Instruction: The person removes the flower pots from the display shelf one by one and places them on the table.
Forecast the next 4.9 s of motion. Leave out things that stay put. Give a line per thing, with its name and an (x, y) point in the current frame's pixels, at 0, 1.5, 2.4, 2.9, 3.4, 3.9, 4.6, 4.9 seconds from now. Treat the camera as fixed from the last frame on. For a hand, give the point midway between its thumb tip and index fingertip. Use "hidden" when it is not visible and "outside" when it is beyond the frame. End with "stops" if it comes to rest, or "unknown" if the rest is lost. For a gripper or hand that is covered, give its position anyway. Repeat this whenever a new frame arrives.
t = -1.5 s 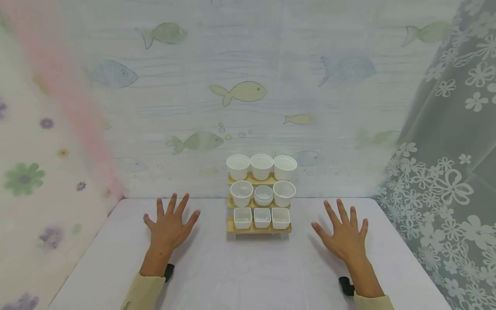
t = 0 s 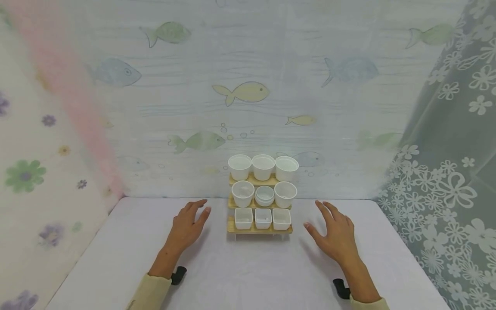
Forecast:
white square flower pot: (282, 219) (282, 219) (282, 220) (285, 220) (284, 220) (285, 222) (282, 226) (280, 229)
left hand: (206, 204) (224, 215) (228, 221) stops
right hand: (309, 213) (288, 219) (284, 224) (285, 227) (285, 229) (287, 231) (284, 236) (282, 239)

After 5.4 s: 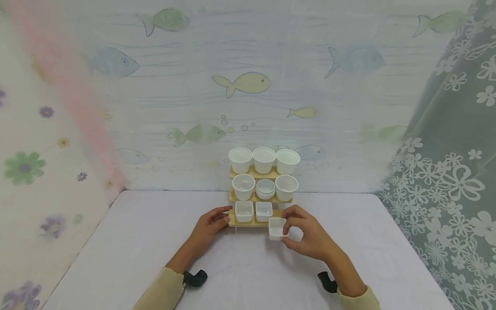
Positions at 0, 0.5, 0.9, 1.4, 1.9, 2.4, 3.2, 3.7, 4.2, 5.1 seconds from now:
white square flower pot: (277, 228) (268, 233) (259, 235) (251, 236) (244, 238) (238, 241) (237, 243) (237, 245) (237, 245) (239, 251)
right hand: (282, 237) (272, 241) (264, 243) (255, 245) (247, 246) (241, 249) (240, 252) (239, 253) (238, 252) (240, 248)

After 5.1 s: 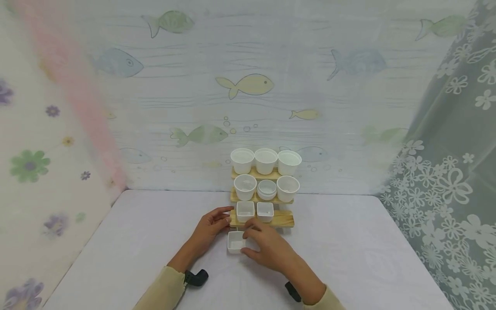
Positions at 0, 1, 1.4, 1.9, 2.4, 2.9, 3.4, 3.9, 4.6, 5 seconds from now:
white square flower pot: (265, 212) (265, 212) (265, 212) (265, 212) (265, 212) (271, 219) (273, 223) (273, 223) (274, 226) (277, 227)
left hand: (230, 213) (230, 213) (230, 213) (231, 213) (230, 215) (232, 221) (233, 226) stops
right hand: (240, 245) (249, 233) (254, 228) (261, 224) (266, 223) (273, 226) (275, 229) (274, 231) stops

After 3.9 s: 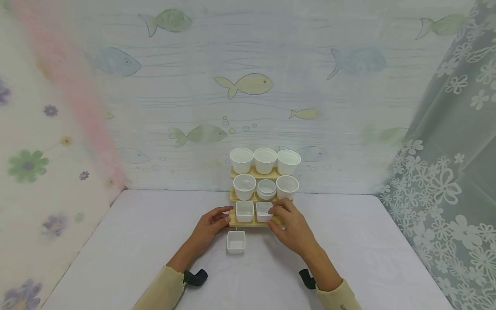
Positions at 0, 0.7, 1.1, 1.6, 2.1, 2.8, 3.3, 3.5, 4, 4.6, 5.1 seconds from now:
white square flower pot: (264, 212) (265, 214) (267, 215) (267, 217) (264, 219) (262, 225) (261, 231) (260, 232) (260, 237) (259, 240) (258, 241)
right hand: (265, 219) (266, 220) (267, 222) (266, 224) (266, 229) (264, 235) (263, 240) (263, 242) (262, 245) (261, 249) (261, 250)

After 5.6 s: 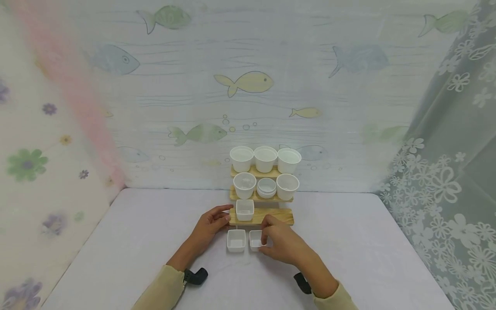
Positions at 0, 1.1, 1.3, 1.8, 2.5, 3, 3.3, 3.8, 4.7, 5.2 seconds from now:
right hand: (259, 248) (257, 247) (257, 247) (258, 246) (258, 237) (259, 232) (258, 230) (255, 224) (249, 222) (250, 224)

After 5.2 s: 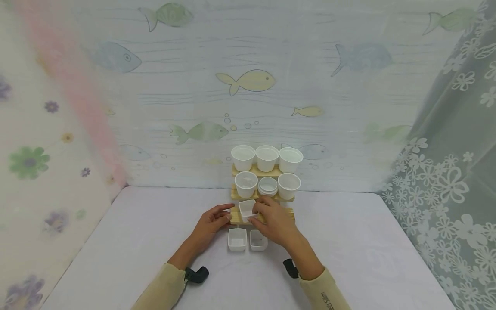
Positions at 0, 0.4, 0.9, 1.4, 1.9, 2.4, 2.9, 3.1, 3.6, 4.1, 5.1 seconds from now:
white square flower pot: (248, 210) (250, 211) (251, 212) (253, 215) (255, 219) (260, 224) (268, 228) (271, 230) (277, 233) (281, 237) (280, 240)
right hand: (249, 217) (250, 219) (251, 221) (249, 216) (252, 219) (255, 224) (264, 228) (266, 230) (273, 233) (276, 237) (276, 240)

